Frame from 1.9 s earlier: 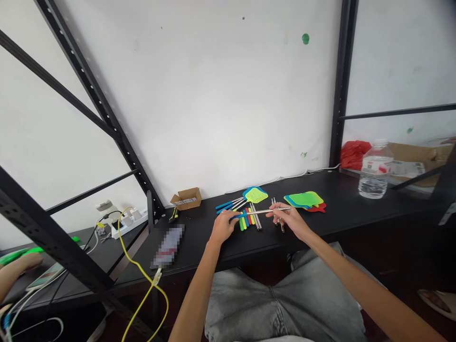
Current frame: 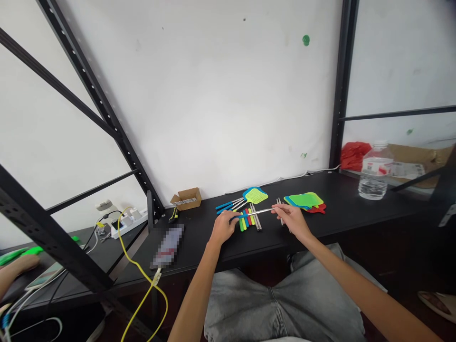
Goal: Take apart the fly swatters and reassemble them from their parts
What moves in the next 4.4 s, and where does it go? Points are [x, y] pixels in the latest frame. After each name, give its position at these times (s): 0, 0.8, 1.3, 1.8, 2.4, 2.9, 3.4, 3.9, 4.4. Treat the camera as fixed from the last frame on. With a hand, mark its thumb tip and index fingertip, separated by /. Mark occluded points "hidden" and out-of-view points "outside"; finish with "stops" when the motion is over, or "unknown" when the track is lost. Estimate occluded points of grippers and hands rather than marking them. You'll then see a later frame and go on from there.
blue swatter head: hidden hidden [294, 202] [299, 200] [312, 183] [314, 182] [308, 184] [292, 194] [284, 196]
right hand: [276, 208]/[272, 207] [275, 208]/[271, 207] [298, 208]/[296, 203] [301, 196]/[299, 195] [319, 186]/[322, 188] [314, 192]/[318, 190] [309, 187]/[310, 189] [297, 193]/[301, 191] [288, 202]/[294, 196]

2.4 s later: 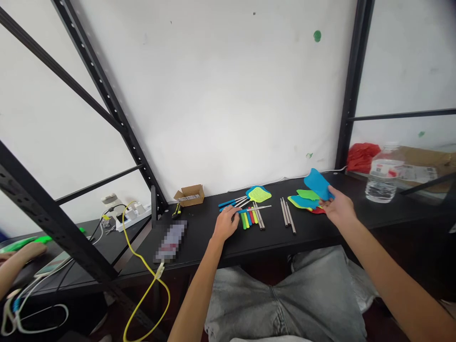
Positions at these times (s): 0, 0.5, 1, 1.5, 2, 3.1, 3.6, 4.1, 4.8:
blue swatter head: [318, 183] [320, 182] [314, 184] [297, 193] [289, 195] [287, 198] [286, 198] [283, 197] [280, 197]
right hand: [326, 187]/[328, 189] [320, 192]/[324, 190] [315, 187]/[316, 189] [302, 193]/[306, 191] [293, 202]/[299, 195] [291, 203]/[294, 191] [289, 203]/[293, 191] [285, 204]/[292, 189] [282, 206]/[287, 190]

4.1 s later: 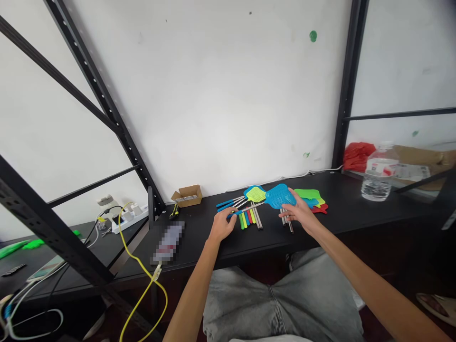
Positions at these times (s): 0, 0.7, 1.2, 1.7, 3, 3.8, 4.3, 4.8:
metal telescopic rod: [253, 206] [253, 207] [249, 203] [240, 204] stops
blue handle grip: [235, 213] [237, 214] [233, 211] [230, 210] [224, 214] stops
blue swatter head: [280, 197] [278, 197] [273, 190] [255, 193] stops
metal telescopic rod: [290, 222] [290, 222] [290, 222] [290, 222] [282, 219] [284, 221] [286, 222] [288, 211]
left hand: [236, 214]/[239, 212] [236, 215]/[239, 214] [234, 213]/[238, 208] [228, 211]/[230, 207] [242, 223]/[242, 223] [239, 225]/[243, 218] [237, 224]/[242, 217] [236, 219]/[240, 211]
right hand: [282, 204]/[289, 189] [279, 206]/[284, 190] [282, 203]/[289, 189] [282, 204]/[281, 195] [281, 219]/[278, 215] [281, 220]/[280, 214] [278, 219]/[278, 217] [284, 202]/[283, 206]

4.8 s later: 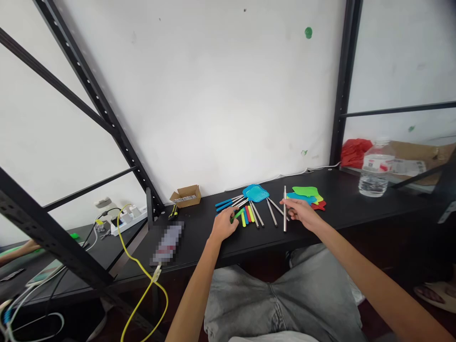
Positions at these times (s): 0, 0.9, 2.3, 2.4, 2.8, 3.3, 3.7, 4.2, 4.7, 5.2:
metal telescopic rod: [285, 209] [273, 205] [263, 209] [263, 209] [262, 211] [263, 208] [261, 205] [261, 206] [259, 208] [256, 206]
right hand: [282, 200]/[281, 204] [286, 198]/[283, 202] [279, 205]/[276, 206] [279, 205]/[276, 206] [276, 208]/[272, 208] [277, 208]/[273, 202] [283, 202]/[281, 201] [283, 203]/[280, 201] [278, 209]/[272, 205] [299, 198]/[295, 194]

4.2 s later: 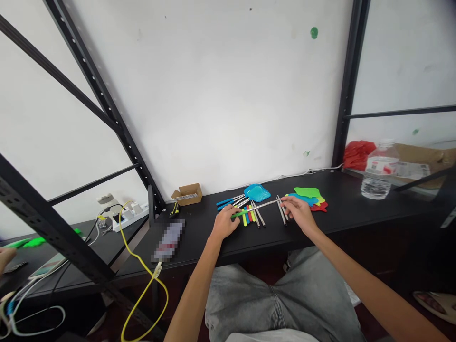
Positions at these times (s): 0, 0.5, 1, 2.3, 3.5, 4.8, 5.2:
green swatter head: [309, 193] [309, 193] [309, 193] [307, 195] [338, 189] [291, 197] [291, 197]
right hand: [285, 203]/[282, 201] [279, 209]/[274, 205] [301, 199]/[297, 195] [306, 197]/[308, 197] [347, 188]/[350, 174] [293, 193]/[293, 188] [291, 193]/[291, 188]

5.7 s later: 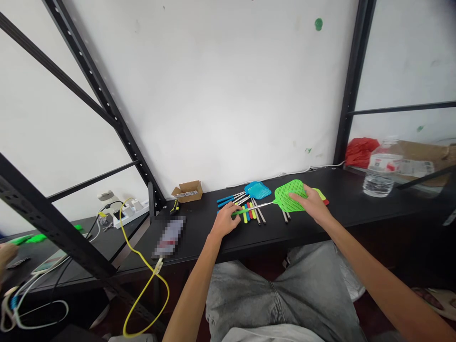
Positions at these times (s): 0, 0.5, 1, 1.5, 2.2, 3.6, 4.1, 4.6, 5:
metal telescopic rod: [260, 206] [259, 206] [258, 207] [256, 207] [238, 197] [240, 200] stops
green handle grip: [239, 212] [239, 212] [238, 212] [238, 210] [227, 204] [222, 213] [222, 213] hidden hidden
green swatter head: [291, 196] [289, 196] [285, 199] [281, 201] [253, 185] [253, 189] stops
metal telescopic rod: [288, 216] [288, 216] [288, 216] [288, 216] [288, 216] [277, 205] [280, 205] [283, 196] [291, 194]
yellow handle grip: [245, 218] [245, 218] [245, 218] [245, 218] [245, 218] [239, 216] [240, 212] [240, 208] [242, 204]
left hand: [238, 215]/[243, 210] [239, 214]/[243, 210] [240, 213]/[242, 211] [238, 211]/[239, 211] [227, 207]/[227, 207] [241, 220]/[242, 220] [237, 219]/[241, 213] [236, 216]/[241, 205] [238, 212]/[242, 203]
right hand: [290, 193]/[289, 189] [288, 195]/[288, 189] [284, 198]/[286, 189] [281, 199]/[283, 191] [282, 199]/[284, 191] [281, 215]/[280, 209] [280, 211]/[279, 207] [286, 203]/[283, 198] [288, 199]/[287, 197]

